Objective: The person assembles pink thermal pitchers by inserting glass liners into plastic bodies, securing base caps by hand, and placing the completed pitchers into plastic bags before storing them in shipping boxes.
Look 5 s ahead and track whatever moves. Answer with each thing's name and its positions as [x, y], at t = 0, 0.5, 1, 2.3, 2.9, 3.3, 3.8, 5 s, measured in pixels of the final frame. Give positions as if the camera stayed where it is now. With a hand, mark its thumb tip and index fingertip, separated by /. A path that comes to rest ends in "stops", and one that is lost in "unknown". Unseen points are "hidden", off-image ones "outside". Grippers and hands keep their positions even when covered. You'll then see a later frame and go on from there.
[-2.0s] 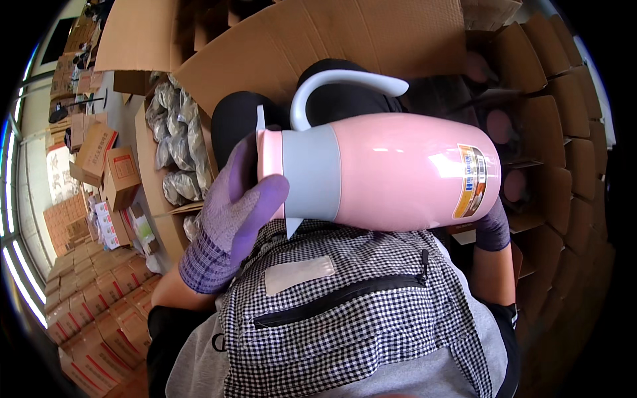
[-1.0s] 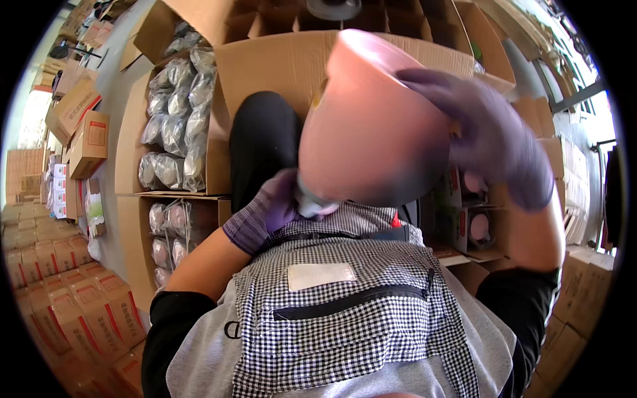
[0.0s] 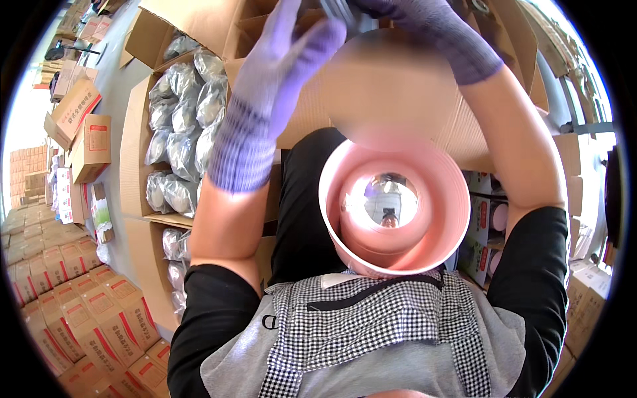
pink thermal pitcher: [393, 209] [413, 249] [445, 248] [412, 264] [412, 216] [418, 222] [435, 223] [407, 247]
gray round base cap: [340, 12] [429, 186] [445, 185] [428, 207] [442, 171] [447, 173] [465, 166] [438, 192]
left hand: [327, 37]/[332, 4] [389, 278]/[406, 178] [451, 285]/[472, 180] [392, 276]/[393, 169] [352, 151]/[361, 132] [369, 152]/[365, 126] [447, 220]/[445, 156] [343, 194]/[361, 174]
right hand: outside [482, 143]/[443, 104] [436, 127]/[404, 112] [484, 197]/[427, 152] [486, 178]/[460, 142] [462, 202]/[458, 161] [469, 133]/[438, 111] [448, 243]/[447, 189]

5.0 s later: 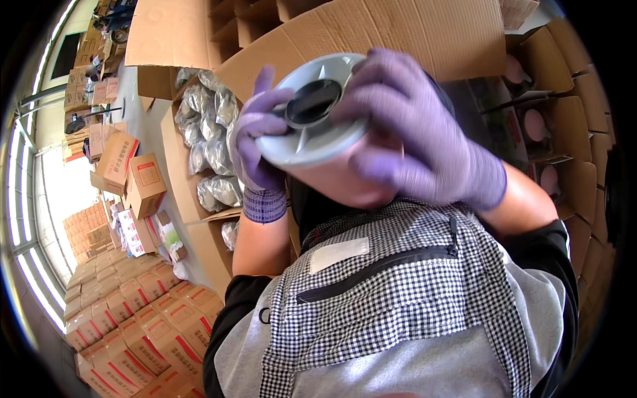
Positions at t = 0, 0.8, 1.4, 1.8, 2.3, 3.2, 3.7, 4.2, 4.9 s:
pink thermal pitcher: [343, 177] [370, 146] [356, 164] [370, 140] [377, 143] [418, 231] [437, 232] [435, 218] [419, 226]
gray round base cap: [316, 109] [349, 77] [333, 101] [350, 77] [342, 75] [502, 245] [509, 245] [496, 223] [494, 220]
left hand: [239, 141]/[280, 123] [380, 139]/[344, 78] [320, 168]/[318, 132] [387, 143]/[351, 97] [383, 145]/[351, 92] [407, 199]/[386, 152] [383, 171]/[381, 162] [376, 158]/[375, 152] [346, 183]/[343, 177]
right hand: [368, 160]/[344, 104] [367, 33]/[339, 62] [380, 108]/[358, 89] [364, 44]/[339, 69] [349, 29]/[330, 52] [483, 256]/[490, 240] [498, 255]/[504, 243] [508, 249]/[500, 233] [481, 237]/[484, 219]

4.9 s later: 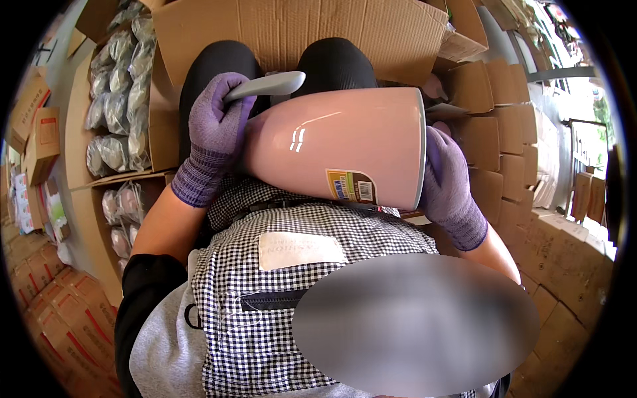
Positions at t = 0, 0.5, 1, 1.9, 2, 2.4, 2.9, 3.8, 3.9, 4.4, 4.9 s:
pink thermal pitcher: [333, 147] [200, 144] [267, 69] [259, 31] [259, 31] [259, 31] [259, 31] [534, 24] [542, 157] [495, 226] hidden
gray round base cap: [422, 149] hidden hidden outside outside outside outside hidden hidden hidden hidden
clear plastic bag: hidden hidden [188, 296] hidden hidden outside [255, 3] [584, 97] [554, 180] [494, 229] hidden
left hand: [250, 94]/[248, 88] [220, 232]/[228, 197] [177, 298]/[179, 299] unknown
right hand: [413, 155]/[414, 139] [257, 7]/outside outside unknown

